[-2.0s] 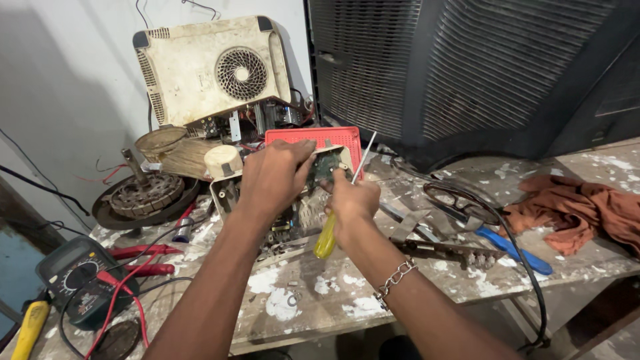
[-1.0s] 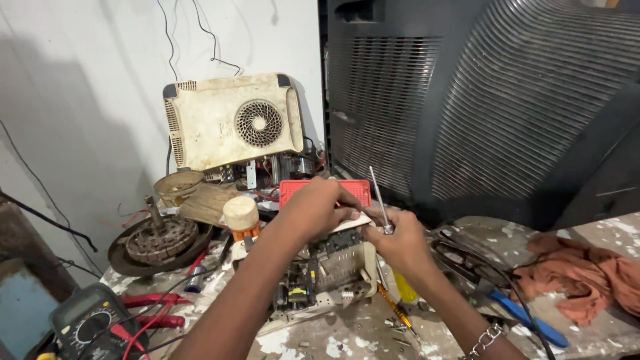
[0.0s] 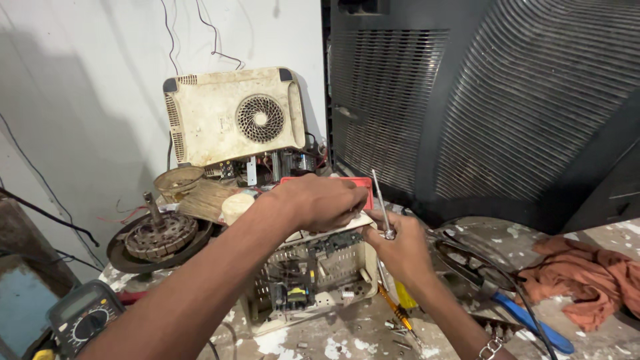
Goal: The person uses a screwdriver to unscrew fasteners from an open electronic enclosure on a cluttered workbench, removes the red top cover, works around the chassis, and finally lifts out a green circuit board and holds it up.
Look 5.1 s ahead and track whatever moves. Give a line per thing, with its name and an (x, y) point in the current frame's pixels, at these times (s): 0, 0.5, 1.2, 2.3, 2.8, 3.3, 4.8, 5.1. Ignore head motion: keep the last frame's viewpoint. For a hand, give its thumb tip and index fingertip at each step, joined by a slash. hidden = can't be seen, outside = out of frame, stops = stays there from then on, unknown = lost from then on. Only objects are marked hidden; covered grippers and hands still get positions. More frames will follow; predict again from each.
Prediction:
yellow-handled screwdriver: (402, 289) (401, 291) (397, 294) (395, 292) (398, 294) (400, 287) (281, 305) (234, 328)
left hand: (351, 213)/(347, 207) (354, 215)/(345, 209) (348, 215)/(343, 206) (336, 214)/(345, 205) (349, 213)/(344, 199) (353, 213)/(349, 196) (301, 314)/(298, 295) (248, 334)/(245, 332)
right hand: (363, 229)/(365, 211) (363, 232)/(366, 215) (364, 229)/(364, 215) (364, 227)/(365, 210) (365, 227)/(365, 209) (366, 224)/(366, 210) (248, 243)/(255, 255) (224, 298)/(225, 264)

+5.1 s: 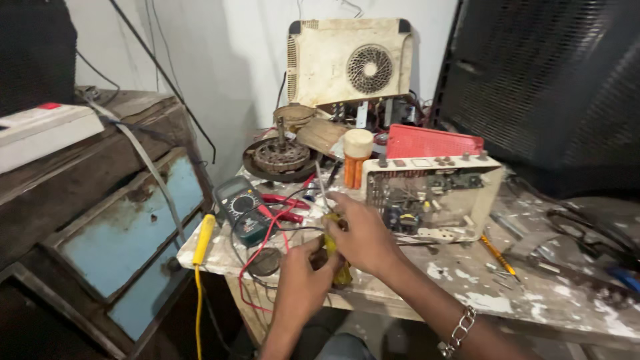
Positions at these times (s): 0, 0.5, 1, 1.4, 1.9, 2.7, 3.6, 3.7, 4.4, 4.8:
yellow-handled screwdriver: (333, 244) (338, 232) (335, 227) (335, 224) (327, 224) (334, 218) stops
open cream electronics enclosure: (430, 200) (430, 200) (430, 200) (430, 200) (430, 200) (431, 202) (424, 209) stops
left hand: (340, 254)/(335, 253) (337, 243)/(333, 249) (355, 241)/(339, 249) (353, 243)/(334, 235) (329, 247)/(312, 238) (415, 197)/(395, 145) (417, 209)/(394, 181) stops
right hand: (327, 219)/(329, 192) (329, 238)/(332, 219) (502, 320)/(488, 294) (584, 351)/(560, 317) (625, 315)/(602, 292) (484, 151)/(481, 149) (473, 184)/(478, 180) (476, 184)/(482, 180) (481, 178)/(491, 180) (483, 180)/(485, 177)

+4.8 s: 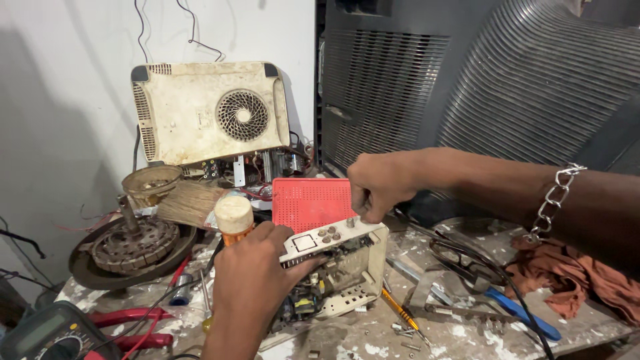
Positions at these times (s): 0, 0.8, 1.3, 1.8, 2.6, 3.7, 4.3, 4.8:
open cream electronics enclosure: (320, 280) (318, 277) (317, 277) (312, 275) stops
left hand: (316, 262)/(289, 241) (314, 263)/(286, 240) (314, 262)/(288, 238) (316, 266)/(284, 239) (340, 225)/(341, 215) (339, 225)/(328, 220) (341, 227)/(331, 219) (344, 223)/(332, 211)
right hand: (372, 219)/(372, 215) (374, 215)/(377, 206) (369, 219)/(375, 204) (373, 247)/(353, 229) (355, 245)/(353, 237) (356, 248)/(350, 235) (358, 243)/(346, 230) (360, 242)/(352, 230)

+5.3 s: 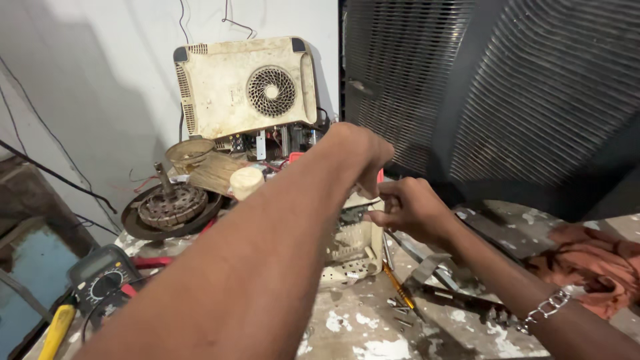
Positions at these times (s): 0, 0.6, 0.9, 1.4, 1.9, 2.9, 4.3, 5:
open cream electronics enclosure: (345, 245) (348, 243) (311, 247) (308, 256) (309, 254) (316, 248) (312, 254) (325, 255)
left hand: (361, 198)/(354, 182) (358, 195)/(353, 188) (350, 192)/(348, 196) (357, 201)/(347, 193) (359, 201)/(348, 189) (360, 193)/(357, 191) (365, 203)/(362, 193) (384, 205)/(362, 197)
right hand: (368, 217)/(378, 209) (369, 215)/(368, 194) (374, 218)/(370, 203) (372, 229)/(370, 213) (374, 225)/(367, 204) (382, 220)/(374, 205) (379, 227)/(377, 212) (389, 222)/(382, 201)

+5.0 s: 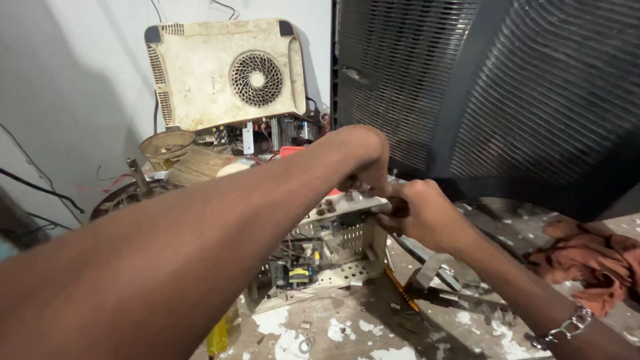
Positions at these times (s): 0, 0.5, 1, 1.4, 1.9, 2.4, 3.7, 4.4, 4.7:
open cream electronics enclosure: (318, 254) (305, 251) (300, 255) (300, 257) (303, 249) (305, 248) (314, 243) (302, 252) (302, 249)
left hand: (379, 201)/(355, 193) (351, 192)/(360, 189) (352, 196)/(355, 192) (350, 200)/(347, 192) (353, 194)/(348, 184) (354, 195)/(346, 184) (356, 196)/(348, 178) (355, 197)/(345, 185) (357, 198)/(345, 186)
right hand: (384, 218)/(376, 197) (371, 221)/(364, 208) (368, 225)/(363, 206) (369, 227)/(366, 210) (364, 218)/(375, 204) (368, 217)/(356, 189) (370, 214)/(365, 194) (369, 219)/(372, 209) (376, 216)/(366, 201)

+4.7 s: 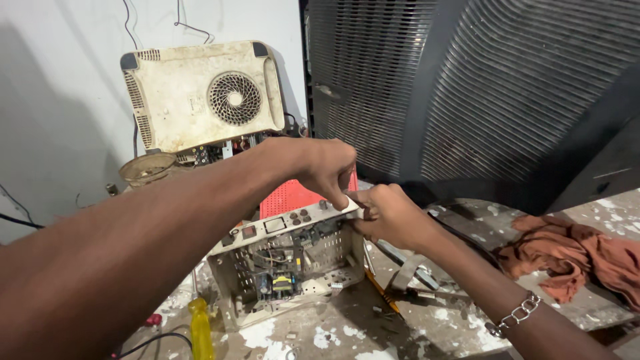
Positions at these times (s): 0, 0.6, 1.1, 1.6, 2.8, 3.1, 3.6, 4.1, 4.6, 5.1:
open cream electronics enclosure: (288, 261) (291, 259) (295, 257) (297, 255) (300, 260) (312, 255) (313, 249) stops
left hand: (338, 206)/(326, 196) (338, 203)/(321, 192) (340, 201)/(335, 189) (292, 239)/(272, 202) (289, 239)/(271, 214) (313, 241)/(299, 207) (324, 222)/(314, 210) (324, 219)/(318, 206) stops
right hand: (357, 223)/(347, 209) (350, 223)/(347, 211) (355, 220)/(349, 200) (355, 197)/(348, 186) (338, 190)/(355, 205) (335, 188)/(349, 198) (344, 192)/(348, 187) (351, 199)/(363, 192) (353, 199)/(356, 191) (351, 198)/(357, 186)

